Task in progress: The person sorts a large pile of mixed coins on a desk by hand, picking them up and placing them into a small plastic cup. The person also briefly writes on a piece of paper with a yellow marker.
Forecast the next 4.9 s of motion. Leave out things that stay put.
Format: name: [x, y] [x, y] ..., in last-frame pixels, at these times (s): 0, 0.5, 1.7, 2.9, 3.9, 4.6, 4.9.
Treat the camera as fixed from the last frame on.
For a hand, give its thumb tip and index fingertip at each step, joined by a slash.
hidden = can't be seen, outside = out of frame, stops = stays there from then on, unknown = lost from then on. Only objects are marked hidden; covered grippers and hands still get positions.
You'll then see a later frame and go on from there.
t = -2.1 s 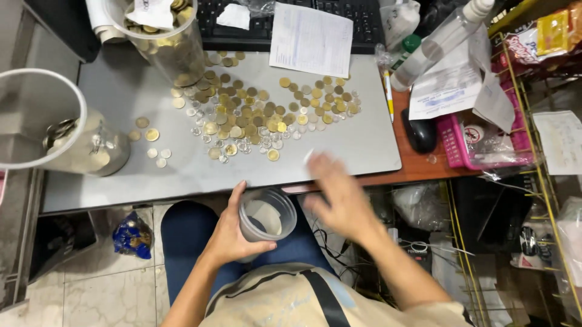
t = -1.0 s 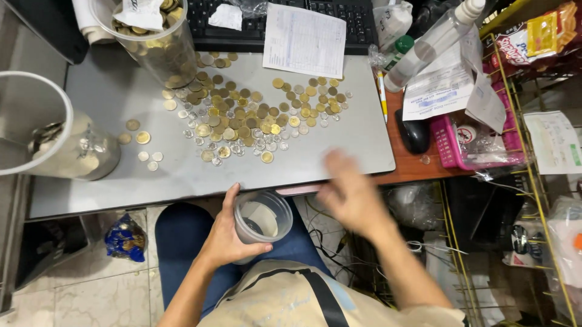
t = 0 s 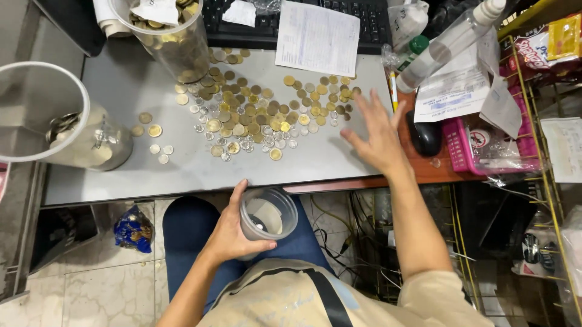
small clear plastic cup: [268, 217] [269, 218] [256, 217] stops
left hand: [274, 248]/[245, 177] [274, 249]/[246, 177] [266, 251]/[230, 176] stops
right hand: [338, 132]/[350, 97] [319, 162]/[327, 126] [285, 184]/[291, 154] [263, 215]/[262, 184] [279, 162]/[293, 115] [298, 149]/[307, 121] [300, 133]/[317, 91]

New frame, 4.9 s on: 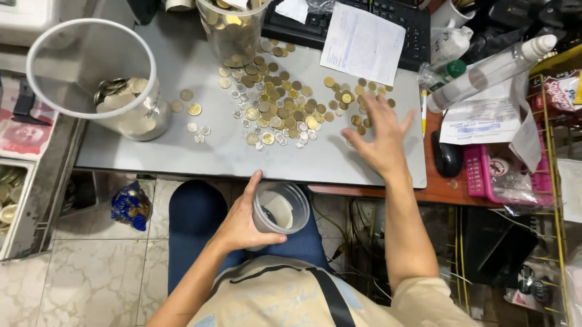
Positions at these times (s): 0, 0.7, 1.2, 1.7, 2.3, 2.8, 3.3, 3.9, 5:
right hand: [335, 135]/[358, 97] [326, 140]/[344, 117] [328, 133]/[333, 101] [352, 117]/[366, 100] [333, 156]/[331, 136] [308, 151]/[318, 113] [303, 178]/[310, 146] [300, 177]/[305, 147] [295, 209]/[295, 175]

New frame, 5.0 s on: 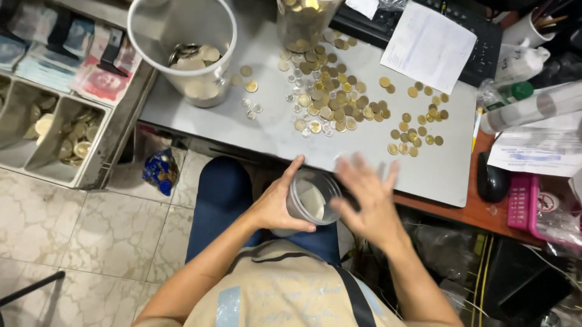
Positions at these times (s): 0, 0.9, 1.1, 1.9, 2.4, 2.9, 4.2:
small clear plastic cup: [313, 198] [303, 193] [303, 194] [291, 188] [291, 190] [281, 186] [246, 178]
left hand: [311, 231]/[303, 155] [304, 227]/[289, 149] [303, 227]/[286, 146] [295, 221]/[273, 142] [294, 224]/[274, 144] [284, 222]/[258, 141] [259, 212]/[225, 133]
right hand: [329, 198]/[335, 165] [317, 195]/[323, 157] [312, 168]/[318, 138] [290, 186]/[298, 158] [306, 158]/[322, 132] [287, 157]/[297, 128] [227, 159]/[236, 129]

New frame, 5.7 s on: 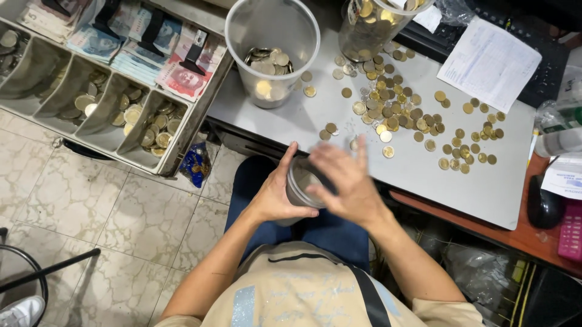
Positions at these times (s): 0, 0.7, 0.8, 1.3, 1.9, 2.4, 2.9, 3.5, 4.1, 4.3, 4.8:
small clear plastic cup: [307, 185] [312, 185] [311, 185] [309, 186] [324, 190] stops
pile of mixed coins: [402, 114] [402, 114] [402, 114] [402, 114] [402, 114] [402, 114] [402, 114] [402, 114] [415, 108] stops
left hand: [315, 215]/[294, 140] [313, 217]/[293, 140] [313, 217]/[293, 140] [317, 220]/[294, 142] [324, 221]/[305, 144] stops
right hand: [303, 189]/[308, 158] [313, 170]/[328, 130] [307, 168]/[321, 128] [316, 198]/[316, 172] [374, 152]/[378, 136] [344, 144]/[352, 120] [351, 145]/[364, 118] [349, 165]/[372, 132] [360, 150]/[382, 120] [358, 144]/[379, 120] [380, 128]/[395, 112]

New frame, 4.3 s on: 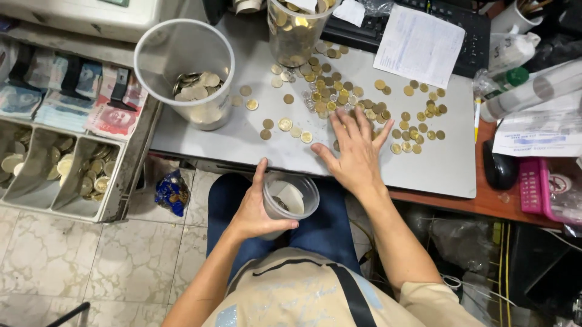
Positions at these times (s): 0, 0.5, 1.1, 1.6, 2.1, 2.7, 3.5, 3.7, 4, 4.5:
right hand: [312, 147]/[329, 121] [328, 129]/[342, 109] [312, 144]/[329, 106] [305, 176]/[315, 132] [323, 147]/[334, 112] [321, 132]/[331, 113] [306, 145]/[305, 118] [314, 147]/[308, 122] [317, 201]/[305, 183] [338, 127]/[338, 107]

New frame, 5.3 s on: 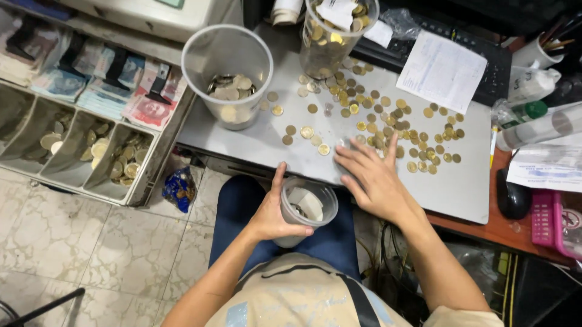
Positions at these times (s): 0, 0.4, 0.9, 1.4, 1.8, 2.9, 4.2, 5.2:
pile of mixed coins: [384, 120] [388, 125] [391, 119] [391, 120] [388, 133] [386, 135] [394, 129] [390, 130]
right hand: [340, 177]/[333, 159] [323, 142]/[323, 112] [336, 157]/[335, 134] [326, 151]/[331, 101] [331, 162]/[329, 114] [313, 206]/[312, 164] [305, 126]/[312, 101] [311, 123]/[312, 102]

